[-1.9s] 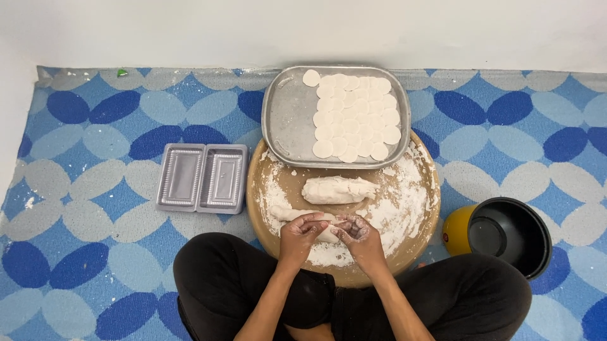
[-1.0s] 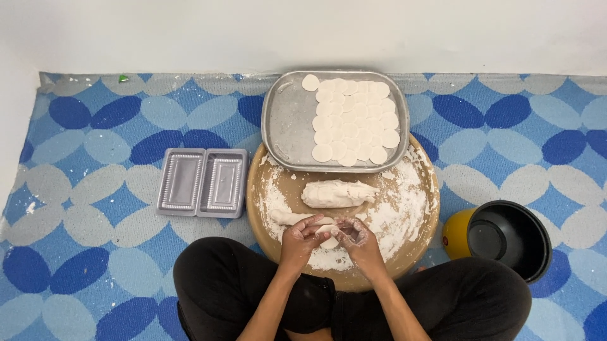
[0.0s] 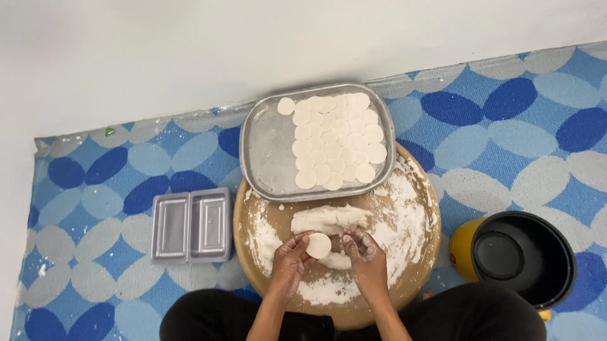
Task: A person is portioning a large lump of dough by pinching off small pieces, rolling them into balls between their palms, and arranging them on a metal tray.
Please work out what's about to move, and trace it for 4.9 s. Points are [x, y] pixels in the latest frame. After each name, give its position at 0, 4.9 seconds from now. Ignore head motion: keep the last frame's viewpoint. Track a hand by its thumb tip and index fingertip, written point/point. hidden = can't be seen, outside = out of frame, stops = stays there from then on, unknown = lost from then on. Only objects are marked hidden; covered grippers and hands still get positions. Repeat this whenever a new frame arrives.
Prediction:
flat round dough disc: [319, 245] [300, 148]
left hand: [307, 240]/[312, 234] [295, 138]/[299, 131]

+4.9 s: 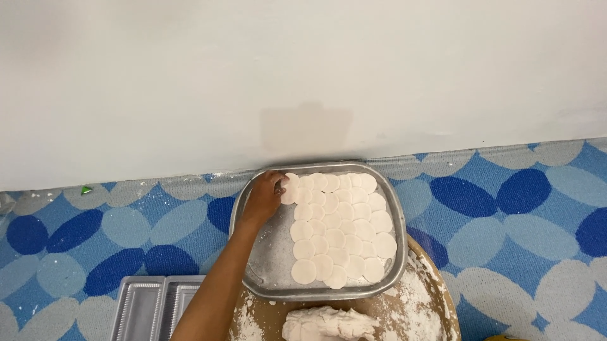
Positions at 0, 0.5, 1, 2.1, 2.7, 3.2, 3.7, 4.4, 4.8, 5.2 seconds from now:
left hand: [283, 190]/[287, 182] [252, 226]/[255, 213] outside outside outside outside outside outside outside outside

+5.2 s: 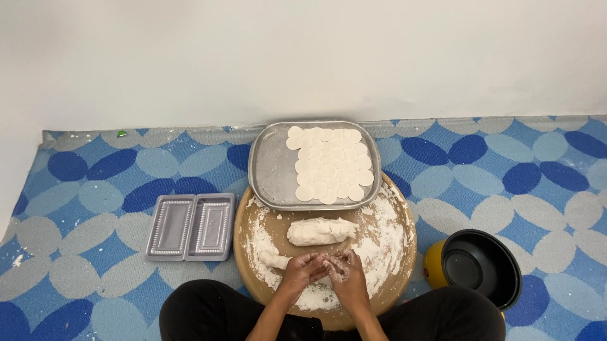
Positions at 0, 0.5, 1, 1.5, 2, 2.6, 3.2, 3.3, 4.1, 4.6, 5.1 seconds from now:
small dough ball: [326, 262] [315, 253] [321, 258] [317, 257] [323, 263] [323, 257] [321, 263] [321, 263] [314, 251] [308, 248] [311, 255]
left hand: [322, 261]/[326, 257] [315, 257]/[316, 251] [315, 260]/[321, 247] [319, 258]/[318, 248] [320, 265]/[323, 251] [318, 258]/[325, 258] [326, 265]/[326, 261] [325, 268]/[326, 263] [312, 254]/[317, 242] [306, 246]/[311, 237] [310, 247]/[319, 244]
right hand: [328, 271]/[324, 262] [318, 276]/[318, 250] [328, 274]/[323, 245] [325, 274]/[326, 240] [328, 271]/[323, 253] [331, 269]/[325, 247] [328, 279]/[318, 246] [326, 278]/[319, 256] [329, 268]/[333, 243] [345, 250]/[346, 240] [323, 265]/[326, 241]

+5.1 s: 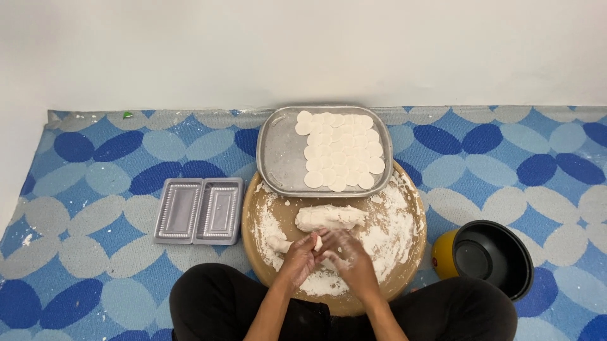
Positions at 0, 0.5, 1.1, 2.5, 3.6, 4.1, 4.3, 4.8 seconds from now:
small dough ball: [318, 243] [327, 243] [333, 247] [330, 248] [334, 241] [324, 243] [325, 248] [330, 248]
left hand: [316, 235]/[325, 232] [331, 251]/[334, 243] [331, 254]/[336, 247] [329, 252]/[335, 244] [325, 243]/[329, 235] [331, 249]/[331, 236] [331, 251]/[335, 248] [325, 245]/[331, 239]

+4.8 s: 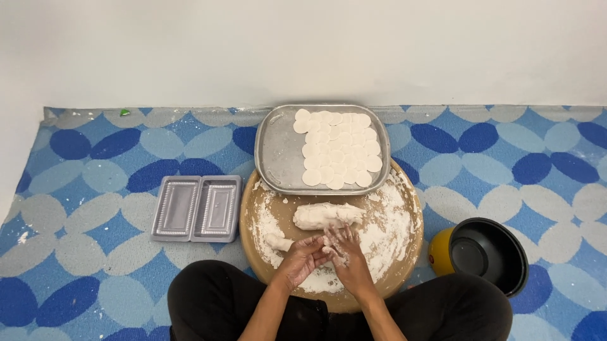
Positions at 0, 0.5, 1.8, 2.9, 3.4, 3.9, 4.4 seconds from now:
small dough ball: [326, 246] [326, 246] [314, 251] [323, 248] [324, 248] [327, 246] [318, 241]
left hand: [321, 243]/[327, 237] [324, 243]/[328, 242] [312, 232]/[319, 225] [324, 251]/[324, 240] [323, 248]/[323, 239] stops
right hand: [327, 253]/[326, 231] [331, 257]/[328, 236] [338, 244]/[335, 231] [327, 260]/[327, 235] [325, 259]/[324, 232] [334, 253]/[338, 241] [355, 234]/[338, 225]

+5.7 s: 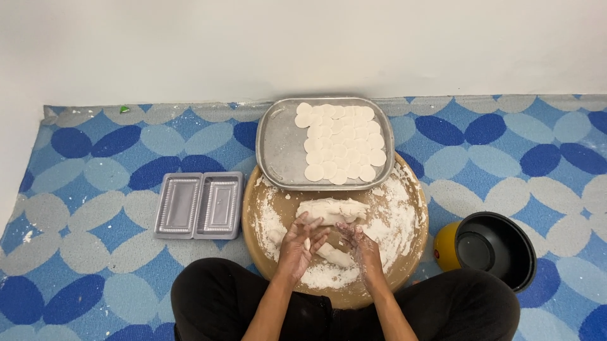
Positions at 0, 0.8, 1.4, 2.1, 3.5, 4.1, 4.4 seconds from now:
small dough ball: [307, 243] [324, 262] hidden hidden hidden [334, 248] hidden
left hand: [306, 226]/[304, 212] [332, 252]/[327, 219] [291, 218]/[329, 199] [300, 222]/[338, 201] [282, 225]/[311, 204] [290, 220]/[343, 208] [286, 225]/[324, 212]
right hand: [358, 232]/[342, 227] [351, 232]/[341, 217] [311, 259]/[297, 208] [279, 266]/[277, 217] [285, 264]/[285, 217] [351, 197]/[338, 157] [308, 236]/[310, 191]

